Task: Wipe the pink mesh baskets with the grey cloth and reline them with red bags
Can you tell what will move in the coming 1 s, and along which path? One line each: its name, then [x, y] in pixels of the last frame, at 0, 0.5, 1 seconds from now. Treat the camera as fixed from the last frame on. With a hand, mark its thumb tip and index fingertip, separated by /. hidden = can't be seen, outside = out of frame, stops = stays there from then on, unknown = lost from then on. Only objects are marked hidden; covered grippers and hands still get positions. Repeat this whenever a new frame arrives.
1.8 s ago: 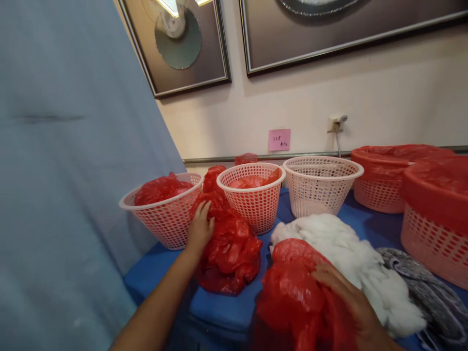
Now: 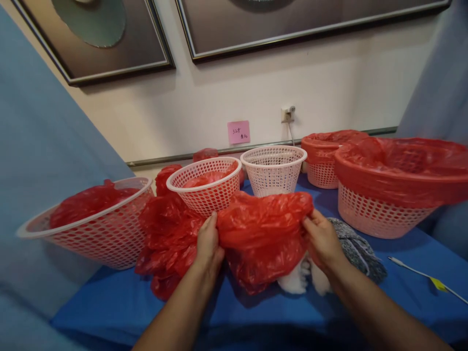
red plastic bag: [262, 237] [270, 229] [280, 242]
left hand: [220, 212]/[222, 215] [211, 208]/[212, 209] [224, 211]/[219, 208]
right hand: [296, 215]/[293, 209] [335, 196]/[326, 195] [323, 212]/[319, 208]

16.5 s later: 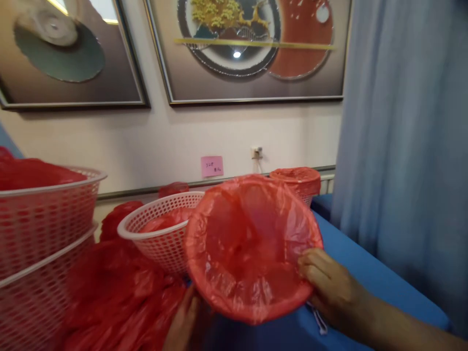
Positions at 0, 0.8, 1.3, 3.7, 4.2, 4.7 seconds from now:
pink mesh basket: [252, 252] [266, 288] [257, 290] [264, 270] [262, 241] [267, 251]
red plastic bag liner: [252, 246] [268, 244] [249, 243] hidden hidden [104, 307]
left hand: [200, 289]/[214, 272] [218, 266]/[213, 272] [214, 236]/[199, 244] unknown
right hand: [308, 281]/[296, 284] [306, 275]/[293, 270] [278, 286]/[283, 273] [274, 282]/[267, 280] [267, 245]/[262, 243] [273, 286]/[252, 286]

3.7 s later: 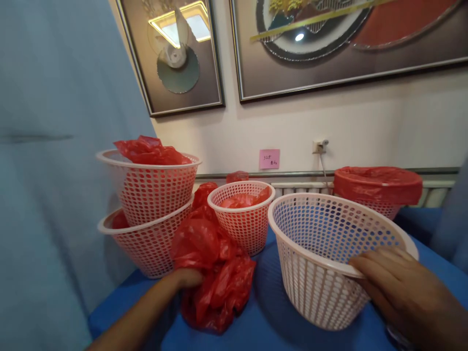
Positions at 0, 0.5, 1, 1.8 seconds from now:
pink mesh basket: [243, 217] [243, 217] [243, 217] [254, 210]
pink mesh basket: [333, 261] [329, 233] [335, 245] [335, 245]
right hand: [361, 276]/[347, 271] [347, 238]/[338, 234] [361, 280]/[341, 270] [269, 195]/[272, 195]

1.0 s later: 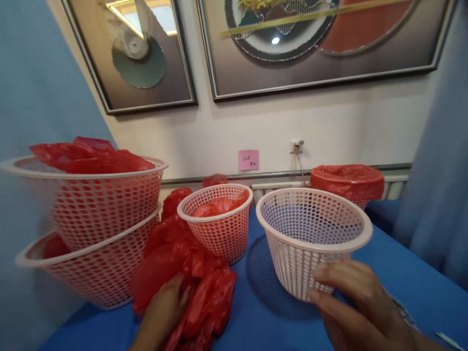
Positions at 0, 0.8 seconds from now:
pink mesh basket: [217, 223] [228, 222]
red plastic bag liner: [167, 265] [151, 274]
left hand: [188, 285]/[191, 280] [172, 290]/[181, 281]
right hand: [333, 298]/[311, 293] [244, 203]/[247, 203]

